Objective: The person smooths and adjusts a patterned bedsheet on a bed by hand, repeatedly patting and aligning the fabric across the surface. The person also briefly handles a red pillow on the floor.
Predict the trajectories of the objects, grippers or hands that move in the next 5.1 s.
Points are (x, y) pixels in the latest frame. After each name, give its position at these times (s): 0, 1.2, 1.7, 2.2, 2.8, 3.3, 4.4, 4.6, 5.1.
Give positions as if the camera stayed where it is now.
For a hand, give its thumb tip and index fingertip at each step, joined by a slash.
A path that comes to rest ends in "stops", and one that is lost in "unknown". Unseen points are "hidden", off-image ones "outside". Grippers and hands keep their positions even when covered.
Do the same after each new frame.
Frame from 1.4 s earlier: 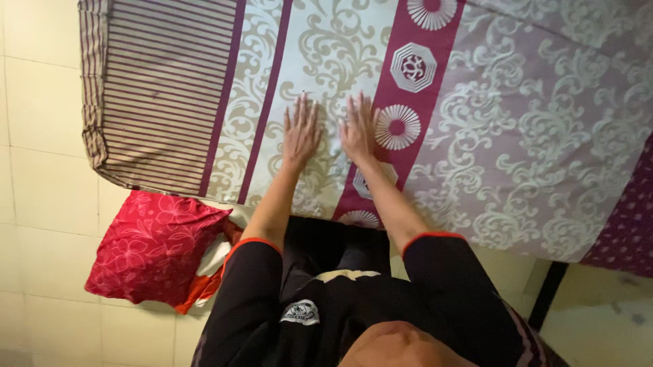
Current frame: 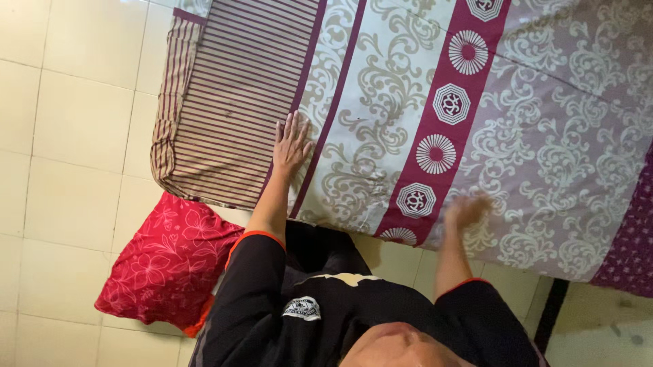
maroon and cream patterned bedsheet: (428, 112) (365, 136) (350, 116) (308, 119) (303, 101) (287, 61) (288, 11) outside outside
left hand: (313, 144)/(308, 120) (261, 113)/(261, 85) (258, 112)/(260, 83) (234, 91)/(248, 73) (234, 79)/(248, 56) (229, 81)/(247, 61) outside outside outside
right hand: (451, 186)/(472, 180) (275, 138)/(287, 120) (325, 152)/(346, 152) (282, 152)/(304, 153) (234, 115)/(253, 107) (242, 137)/(264, 150) (199, 30)/(216, 31) (193, 14)/(201, 14) (185, 12)/(183, 12)

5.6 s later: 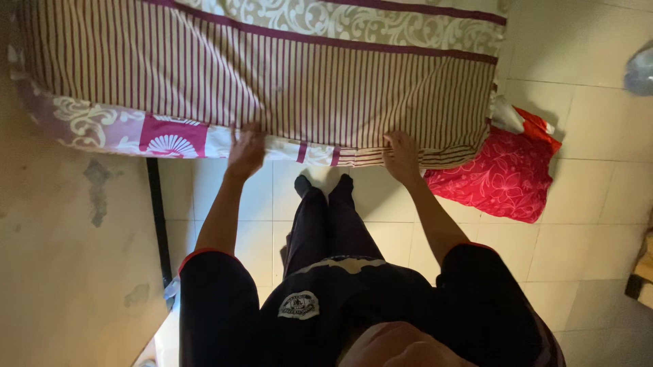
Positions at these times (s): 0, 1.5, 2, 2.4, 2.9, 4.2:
maroon and cream patterned bedsheet: (276, 71) (324, 74) (303, 69) (295, 70) (274, 45) (230, 28)
left hand: (265, 145)/(266, 135) (402, 154)/(413, 127) (395, 158)/(410, 134) (326, 120)/(325, 94) (205, 123)/(188, 95) (113, 97)/(84, 73)
right hand: (383, 150)/(384, 137) (487, 144)/(489, 145) (488, 150)/(493, 149) (367, 118)/(366, 101) (214, 141)/(207, 124) (142, 104)/(143, 101)

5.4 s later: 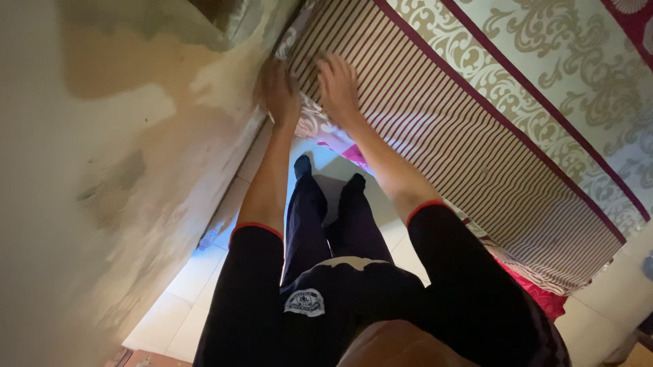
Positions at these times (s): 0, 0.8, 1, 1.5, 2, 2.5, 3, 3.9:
maroon and cream patterned bedsheet: (490, 112) (508, 84) (523, 85) (514, 95) (522, 76) (532, 56) (555, 50) (546, 9)
left hand: (290, 75)/(282, 60) (302, 69)/(293, 61) (302, 72)/(292, 57) (354, 25)/outside (369, 24)/outside (367, 29)/outside (377, 11)/outside outside
right hand: (317, 77)/(315, 61) (301, 61)/(295, 51) (305, 60)/(301, 41) (400, 46)/(414, 24) (415, 2)/outside outside outside outside

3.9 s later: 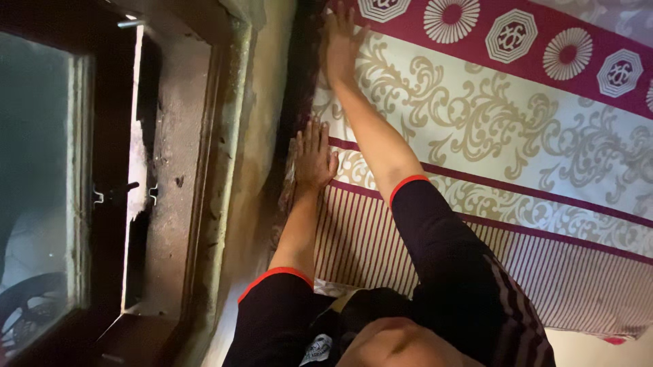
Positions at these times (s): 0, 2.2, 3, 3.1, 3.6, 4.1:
maroon and cream patterned bedsheet: (480, 138) (493, 91) (482, 157) (487, 159) (493, 173) (515, 186)
left hand: (334, 152)/(323, 124) (331, 153)/(319, 122) (321, 177)/(294, 156) (329, 180)/(301, 160) (321, 189)/(295, 174) (321, 212)/(297, 196)
right hand: (331, 38)/(331, 13) outside (319, 93)/(318, 87) (313, 91)/(314, 93) (333, 146)/(346, 131) (334, 161)/(339, 151)

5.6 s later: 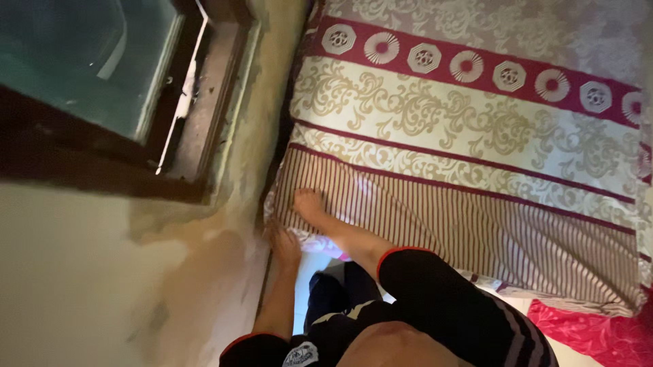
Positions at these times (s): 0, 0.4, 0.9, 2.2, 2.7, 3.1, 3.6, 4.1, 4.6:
maroon and cream patterned bedsheet: (464, 133) (454, 142) (453, 153) (467, 176) (470, 162) (474, 160) (473, 162) (490, 176) (525, 181)
left hand: (288, 227)/(272, 214) (283, 233)/(269, 218) (281, 243)/(266, 226) (404, 270)/(406, 245) (430, 277)/(432, 252) (427, 263)/(430, 239) (433, 270)/(434, 247) (461, 272)/(466, 248) (571, 290)/(565, 266)
right hand: (293, 206)/(298, 195) (286, 211)/(289, 210) (287, 237)/(287, 233) (438, 284)/(441, 262) (445, 284)/(439, 278) (466, 282)/(467, 267) (467, 291)/(467, 281) (535, 300)/(539, 291) (640, 318)/(646, 303)

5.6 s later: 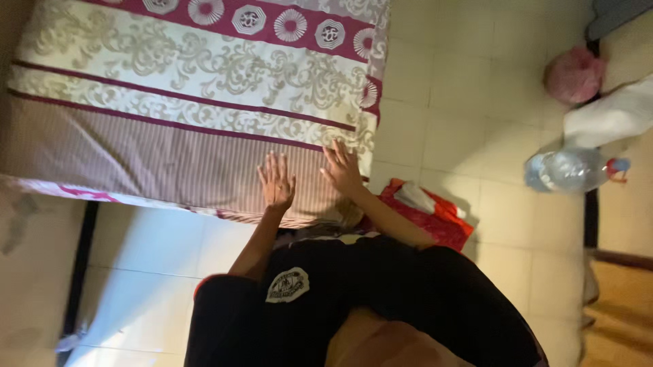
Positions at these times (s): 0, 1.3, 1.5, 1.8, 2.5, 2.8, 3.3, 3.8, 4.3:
maroon and cream patterned bedsheet: (204, 102) (258, 66) (273, 56) (280, 41) (282, 23) (301, 14) (303, 3) outside outside
left hand: (293, 174)/(283, 155) (347, 141)/(328, 131) (359, 123)/(341, 113) (361, 112)/(342, 104) (358, 88)/(339, 79) (379, 64)/(361, 55) (372, 29)/(352, 22) outside outside
right hand: (322, 172)/(327, 150) (363, 112)/(355, 89) (373, 95)/(363, 73) (373, 85)/(363, 63) (376, 57)/(368, 31) (395, 20)/outside outside outside outside

